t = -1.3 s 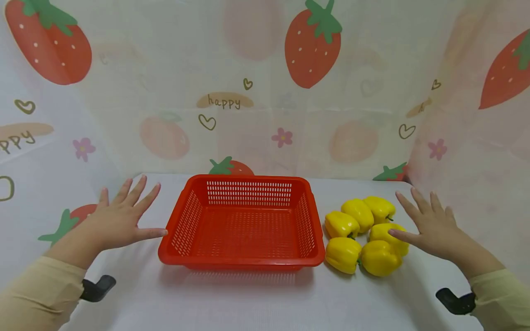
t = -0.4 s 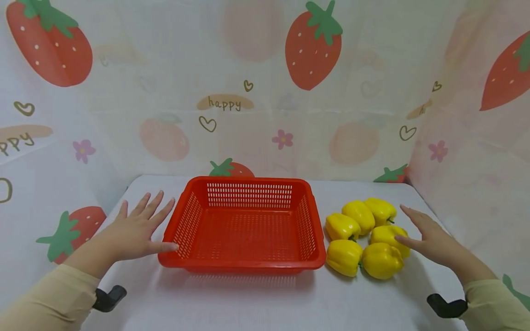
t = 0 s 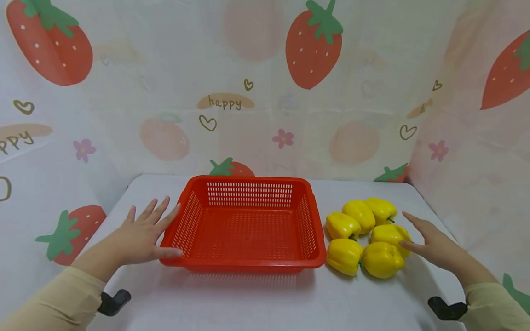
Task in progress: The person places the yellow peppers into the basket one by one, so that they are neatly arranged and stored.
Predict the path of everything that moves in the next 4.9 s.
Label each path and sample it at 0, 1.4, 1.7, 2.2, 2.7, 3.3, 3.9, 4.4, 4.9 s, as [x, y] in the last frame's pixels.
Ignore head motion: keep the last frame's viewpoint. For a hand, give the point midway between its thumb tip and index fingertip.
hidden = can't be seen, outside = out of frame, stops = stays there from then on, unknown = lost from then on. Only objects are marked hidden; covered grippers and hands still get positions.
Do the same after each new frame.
yellow bell pepper: [390, 237] [390, 235] [388, 234] [387, 232] [387, 231] [387, 233] [387, 231] [388, 231] [396, 225]

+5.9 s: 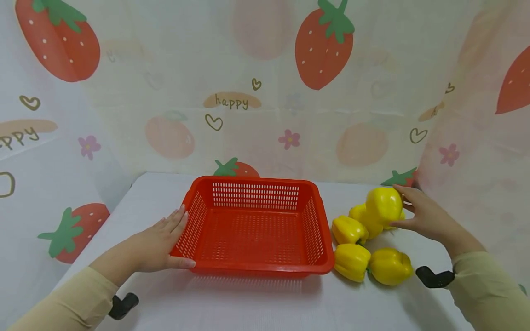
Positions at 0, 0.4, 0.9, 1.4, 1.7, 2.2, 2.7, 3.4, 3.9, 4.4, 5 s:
yellow bell pepper: [384, 205] [374, 198] [356, 188] [340, 184] [326, 185] [307, 187] [287, 190] [261, 195] [243, 198] [229, 201] [218, 209]
right hand: [377, 201] [367, 194] [352, 185] [336, 182] [324, 182] [304, 184] [285, 186] [261, 191] [243, 194] [230, 196] [221, 204]

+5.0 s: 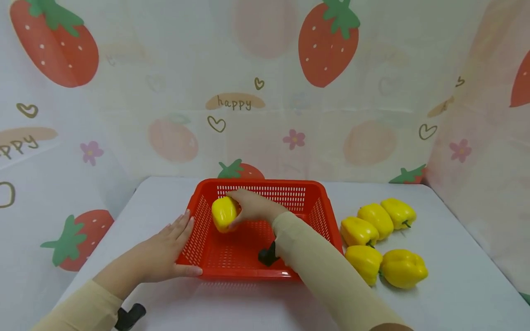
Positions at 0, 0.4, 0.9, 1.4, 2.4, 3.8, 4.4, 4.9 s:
right hand: [226, 208] [224, 214] [221, 213] [220, 212] [220, 201] [255, 181] [290, 182] [323, 187]

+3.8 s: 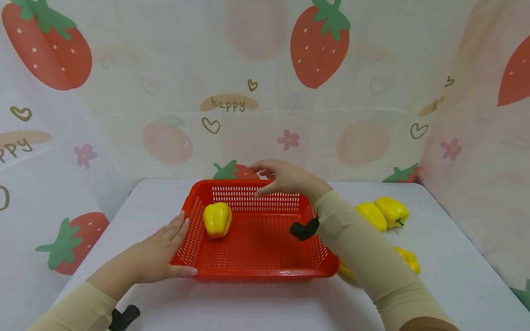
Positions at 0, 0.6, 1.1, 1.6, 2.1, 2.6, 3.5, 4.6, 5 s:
yellow bell pepper: [407, 260] [407, 260] [407, 260] [407, 260] [407, 260] [407, 260] [407, 260] [395, 273] [398, 270]
right hand: [249, 182] [283, 182] [316, 187] [349, 194] [374, 208] [385, 221] [387, 245] [384, 257] [384, 253]

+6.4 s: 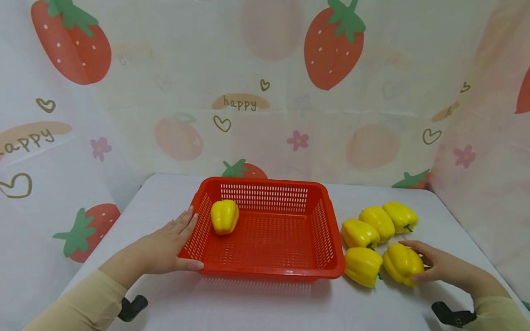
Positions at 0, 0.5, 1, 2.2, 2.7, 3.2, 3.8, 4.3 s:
yellow bell pepper: [402, 264] [404, 267] [403, 266] [402, 236] [389, 222] [373, 209] [343, 196] [320, 191]
right hand: [391, 251] [393, 256] [393, 255] [394, 230] [381, 217] [367, 205] [339, 193] [317, 189]

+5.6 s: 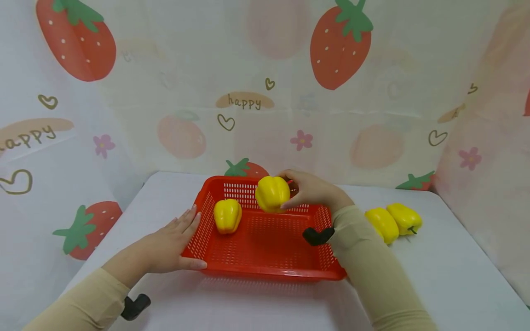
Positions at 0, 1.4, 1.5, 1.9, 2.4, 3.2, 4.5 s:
yellow bell pepper: [272, 194] [260, 210] [259, 211] [260, 213] [256, 214] stops
right hand: [272, 193] [257, 205] [255, 207] [257, 209] [255, 209] [254, 210] [258, 207]

